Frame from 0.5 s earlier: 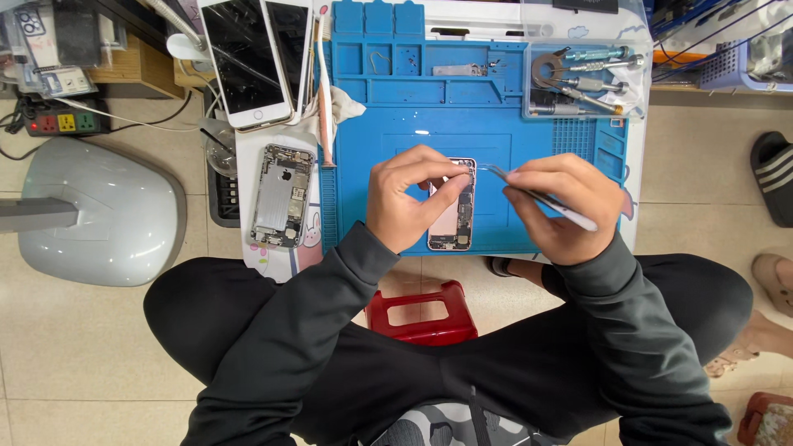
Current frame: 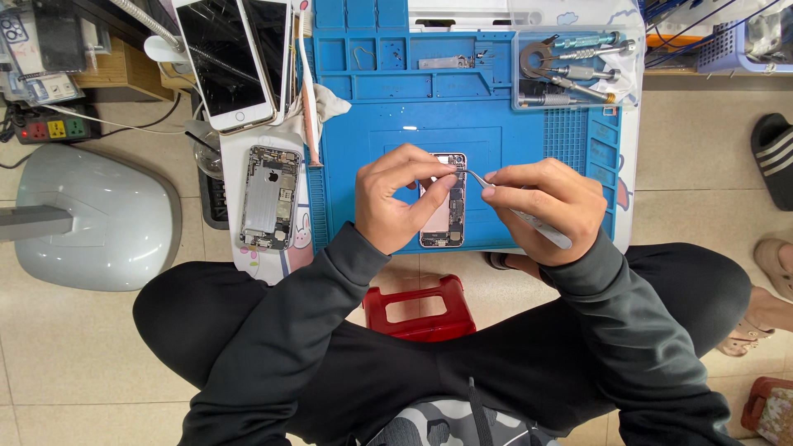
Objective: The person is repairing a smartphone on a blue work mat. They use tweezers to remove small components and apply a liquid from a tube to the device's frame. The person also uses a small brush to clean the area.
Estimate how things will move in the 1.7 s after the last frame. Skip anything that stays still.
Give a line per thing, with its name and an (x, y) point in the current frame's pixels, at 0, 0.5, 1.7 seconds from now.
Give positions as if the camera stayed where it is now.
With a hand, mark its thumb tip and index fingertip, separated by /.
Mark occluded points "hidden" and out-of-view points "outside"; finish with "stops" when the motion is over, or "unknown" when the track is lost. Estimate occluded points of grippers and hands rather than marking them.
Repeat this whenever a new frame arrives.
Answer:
curved metal tweezers: (518, 209) (513, 208) (515, 190)
right hand: (496, 190)/(480, 194) (496, 191)/(477, 193) (484, 176)/(480, 178)

